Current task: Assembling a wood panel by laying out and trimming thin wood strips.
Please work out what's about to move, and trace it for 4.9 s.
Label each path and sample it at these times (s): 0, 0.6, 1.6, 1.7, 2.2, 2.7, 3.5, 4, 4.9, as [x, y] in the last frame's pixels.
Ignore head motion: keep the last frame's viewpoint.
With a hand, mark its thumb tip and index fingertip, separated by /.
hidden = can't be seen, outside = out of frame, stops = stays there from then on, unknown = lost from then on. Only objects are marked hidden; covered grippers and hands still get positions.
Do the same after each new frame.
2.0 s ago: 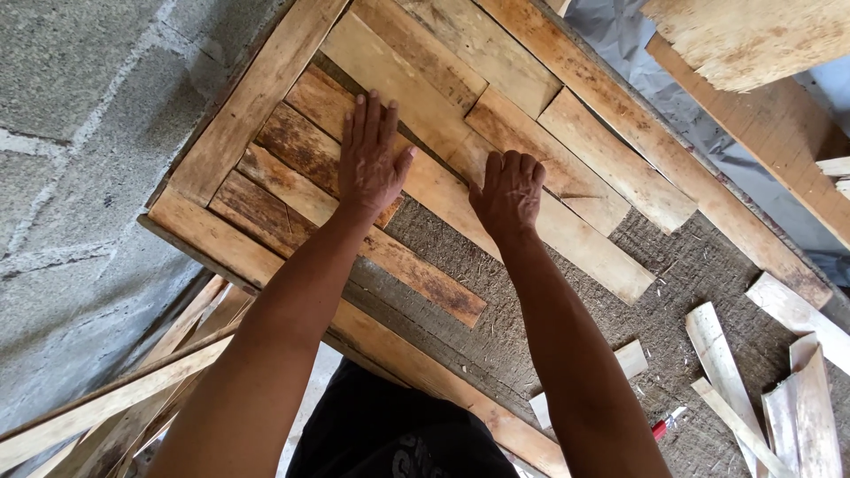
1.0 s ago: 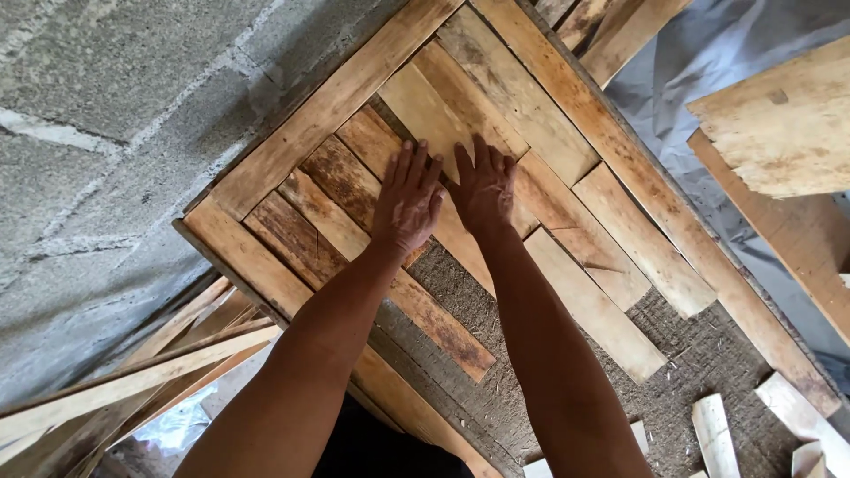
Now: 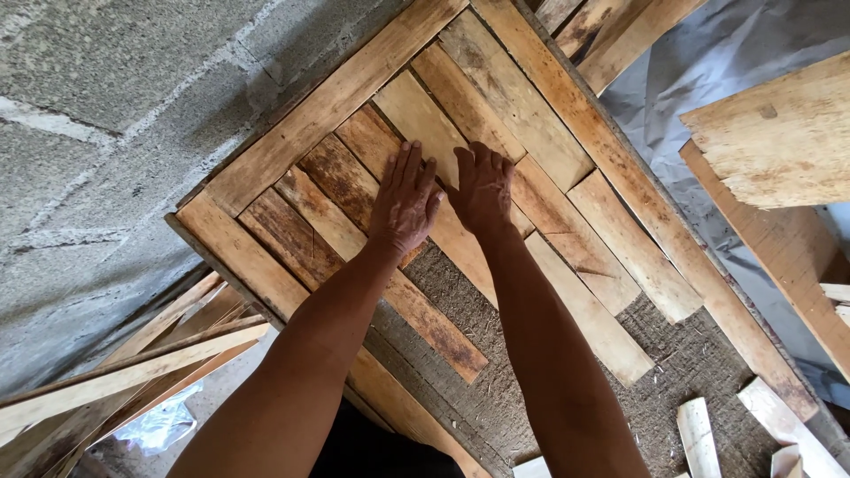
red utility knife: hidden hidden outside outside outside [534, 377] stops
left hand: [441, 189]/[429, 153] [441, 190]/[430, 153] [446, 193]/[440, 157] [446, 191]/[440, 157] [444, 187]/[432, 151] [429, 166]/[416, 126] [382, 129]/[361, 81] stops
right hand: [442, 183]/[459, 147] [453, 196]/[459, 154] outside outside outside [539, 405]/[542, 396] [394, 133]/[417, 84] [390, 131]/[417, 78] [397, 128]/[417, 92]

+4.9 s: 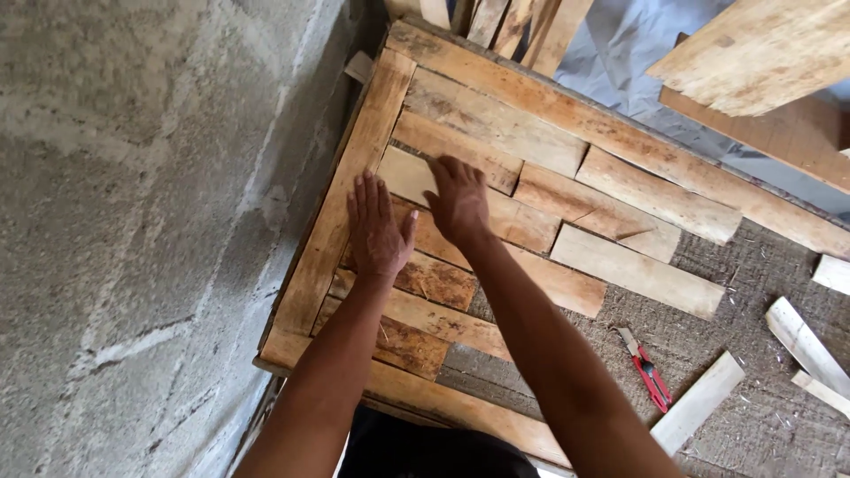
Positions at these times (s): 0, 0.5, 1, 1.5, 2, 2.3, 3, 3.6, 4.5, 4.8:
left hand: [413, 209]/[375, 177] [416, 206]/[377, 174] [413, 208]/[375, 175] [413, 208]/[375, 175] [413, 207]/[376, 175] [405, 191]/[377, 167] [392, 131]/[392, 106] [409, 124]/[393, 109] [406, 127]/[390, 116] [414, 131]/[393, 115]
right hand: [426, 201]/[431, 165] [461, 174]/[466, 141] [454, 171]/[458, 141] [454, 172]/[459, 141] [473, 174]/[483, 151] [499, 185]/[515, 159] [499, 183]/[513, 160] [499, 183]/[515, 162] stops

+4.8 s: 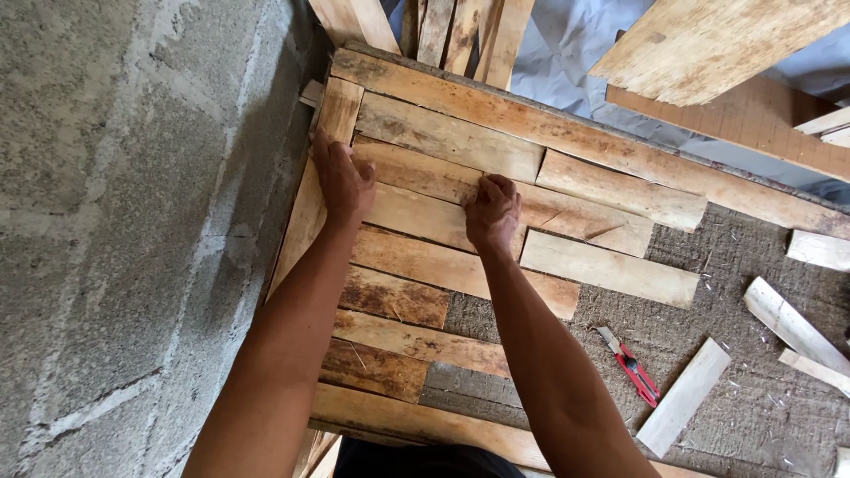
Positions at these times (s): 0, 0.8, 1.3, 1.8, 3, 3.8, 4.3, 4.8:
left hand: [372, 162]/[348, 150] [370, 163]/[349, 150] [369, 164]/[338, 137] [370, 166]/[340, 139] [386, 205]/[374, 170] [418, 226]/[403, 193] stops
right hand: [466, 202]/[481, 181] [464, 204]/[482, 181] [465, 204]/[481, 180] [465, 204]/[479, 179] [546, 283]/[559, 263] [519, 267]/[526, 236] stops

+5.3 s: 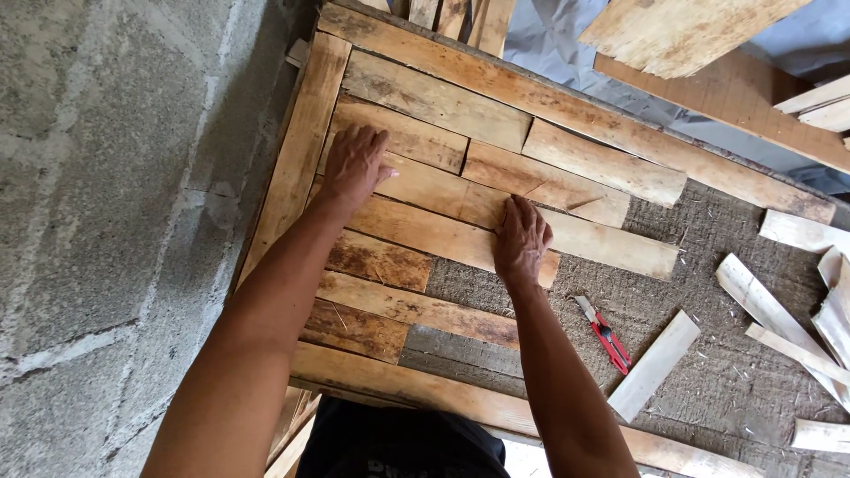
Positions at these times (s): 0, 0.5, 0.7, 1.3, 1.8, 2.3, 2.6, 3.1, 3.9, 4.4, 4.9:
left hand: [391, 173]/[379, 136] [388, 168]/[384, 122] [368, 164]/[359, 135] [397, 247]/[375, 214] [381, 223]/[369, 190] [383, 225]/[370, 192] [382, 224]/[371, 192] [381, 222]/[368, 190] [378, 220]/[366, 189] [359, 271]/[334, 244] [369, 275]/[341, 247]
right hand: [499, 230]/[509, 198] [496, 230]/[511, 197] [496, 229]/[511, 196] [498, 226]/[509, 195] [473, 276]/[490, 232] [485, 265]/[492, 244] [500, 269]/[519, 247] [507, 274]/[556, 255] [507, 273]/[553, 254] [461, 266]/[469, 254] [430, 266]/[440, 256]

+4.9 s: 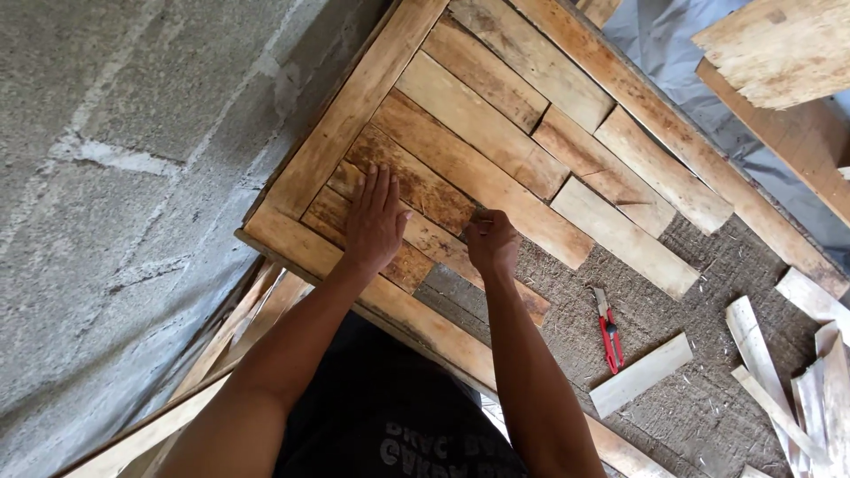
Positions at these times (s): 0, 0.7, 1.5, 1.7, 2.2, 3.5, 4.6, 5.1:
left hand: [409, 211]/[392, 174] [413, 210]/[395, 173] [410, 207]/[393, 172] [411, 207]/[392, 172] [409, 206]/[392, 170] [481, 198]/[480, 158] [552, 249]/[559, 208] [558, 250]/[564, 208]
right hand: [468, 223]/[479, 218] [473, 250]/[486, 236] [467, 279]/[482, 248] [467, 279]/[483, 250] [466, 278]/[486, 247] [572, 269]/[593, 257] [659, 300]/[697, 297] [653, 302]/[700, 300]

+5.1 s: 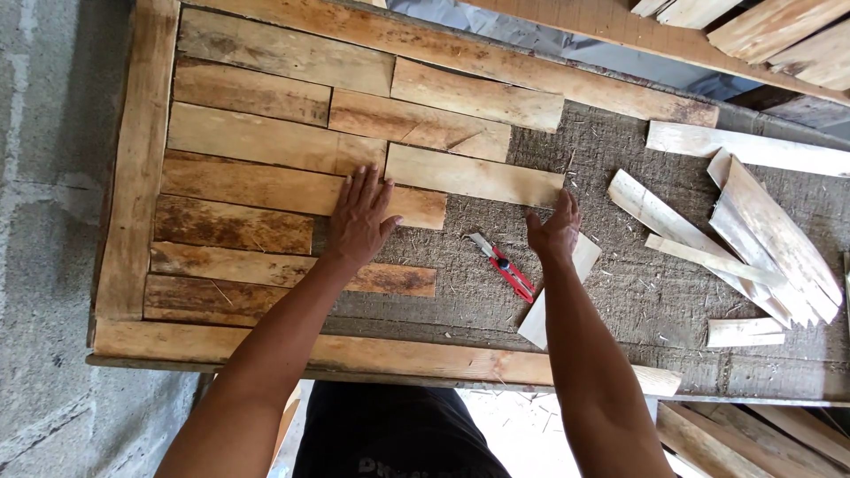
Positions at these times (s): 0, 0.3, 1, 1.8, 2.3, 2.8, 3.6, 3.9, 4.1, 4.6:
left hand: [402, 217]/[389, 175] [403, 216]/[389, 173] [401, 215]/[388, 173] [387, 266]/[363, 226] [385, 387]/[376, 372] [339, 419]/[330, 407] [301, 423]/[290, 415] [297, 431]/[287, 424] [301, 434]/[290, 434] [334, 435]/[324, 429]
right hand: [527, 215]/[566, 190] [526, 214]/[563, 188] [523, 213]/[562, 185] [538, 291]/[567, 273] [490, 381]/[489, 366] [475, 428]/[471, 418] [454, 419]/[456, 403] [449, 414]/[450, 398] [490, 379]/[488, 373] [509, 309]/[531, 266]

